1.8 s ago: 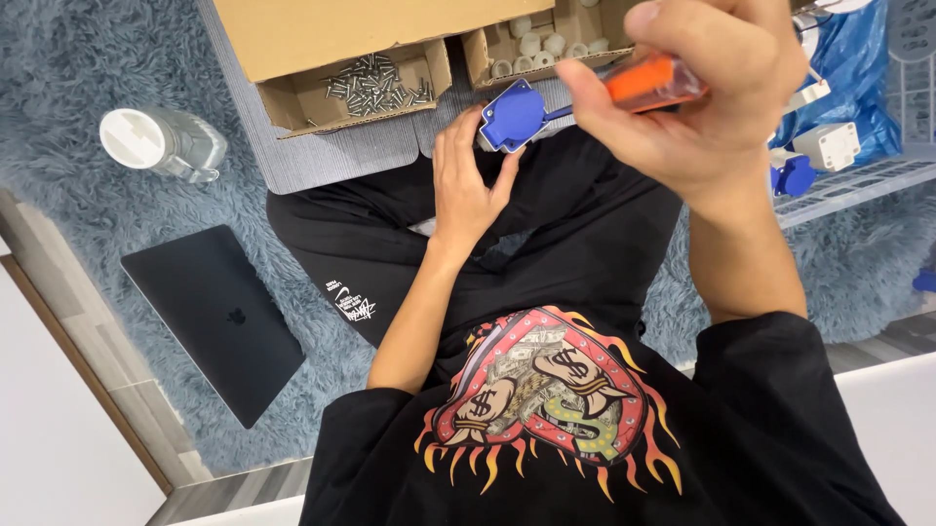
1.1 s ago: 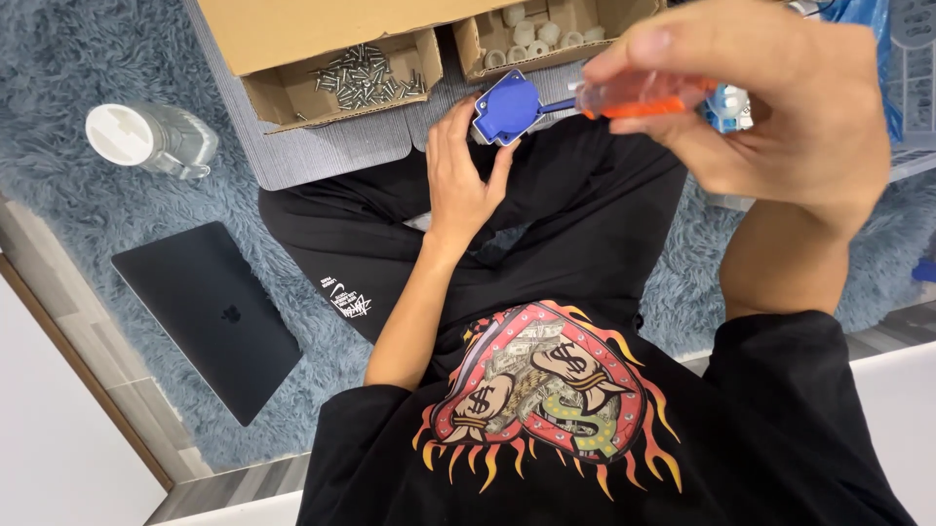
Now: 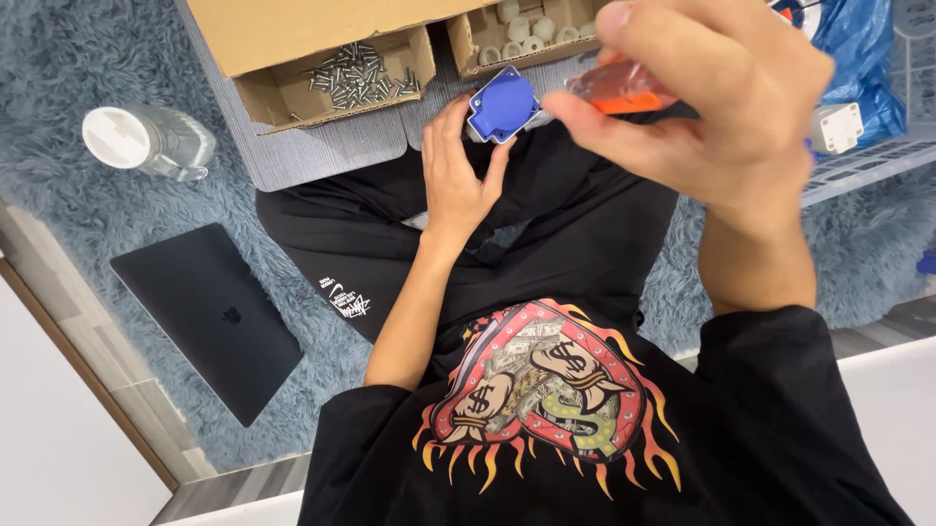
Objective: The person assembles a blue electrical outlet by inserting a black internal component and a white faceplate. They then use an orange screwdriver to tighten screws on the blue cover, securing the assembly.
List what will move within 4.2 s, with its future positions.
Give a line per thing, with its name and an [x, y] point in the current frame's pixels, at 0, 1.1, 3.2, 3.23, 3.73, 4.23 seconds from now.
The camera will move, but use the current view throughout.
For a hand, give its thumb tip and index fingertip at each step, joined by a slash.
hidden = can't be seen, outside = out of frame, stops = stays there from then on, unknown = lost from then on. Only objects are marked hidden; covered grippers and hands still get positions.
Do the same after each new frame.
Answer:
orange-handled screwdriver: [600, 91] [614, 81] [622, 77] [622, 77] [617, 77] [712, 108]
right hand: [548, 71]/[611, 40] [566, 58]/[642, 5] [571, 47]/outside [555, 63]/[725, 1] [603, 102]/[702, 51] [812, 128]/[751, 95]

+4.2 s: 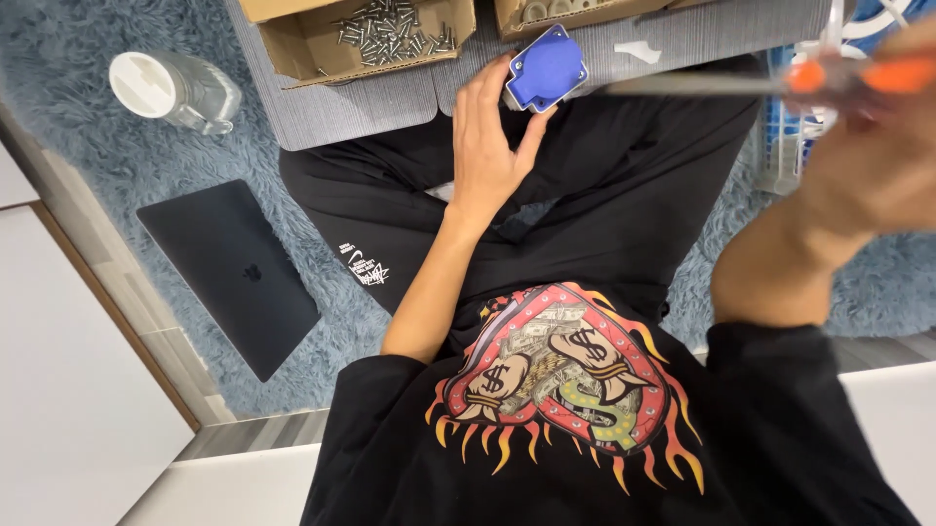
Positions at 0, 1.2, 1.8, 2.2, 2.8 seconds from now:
orange-handled screwdriver: [797, 80] [670, 138] [676, 152] [676, 159] [675, 162]
left hand: [550, 110]/[506, 61] [503, 138]/[515, 139] [520, 170]/[512, 167] [515, 188]/[513, 179] [515, 195]/[511, 186]
right hand: [920, 109]/[847, 66] [727, 124]/[752, 112] [753, 131]/[770, 121] [760, 138]/[775, 128] [751, 149]/[776, 133]

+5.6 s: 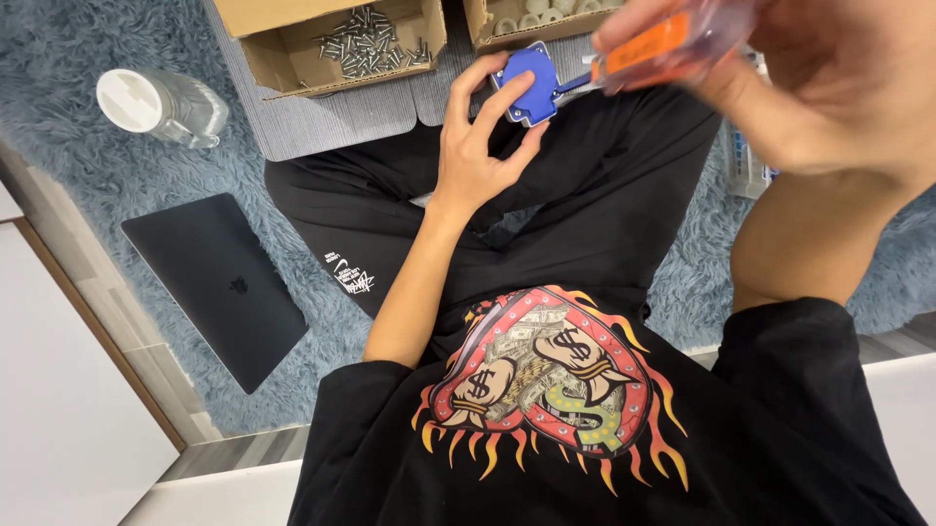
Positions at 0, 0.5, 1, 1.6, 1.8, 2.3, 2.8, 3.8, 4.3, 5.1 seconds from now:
orange-handled screwdriver: [629, 61] [627, 60] [625, 58] [639, 47] [620, 50] [629, 59] [621, 61] [611, 72] [614, 63] [623, 65]

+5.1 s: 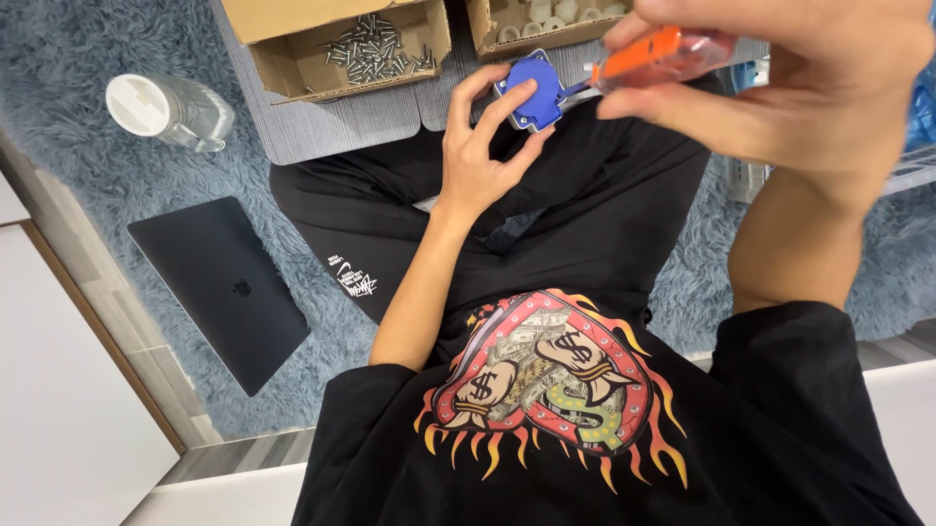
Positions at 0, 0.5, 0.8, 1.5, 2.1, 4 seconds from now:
orange-handled screwdriver: [622, 66] [631, 63] [629, 65] [624, 62] [620, 59] [635, 80]
right hand: [595, 94]/[627, 32] [635, 85]/[627, 40] [629, 72]/[627, 29] unknown

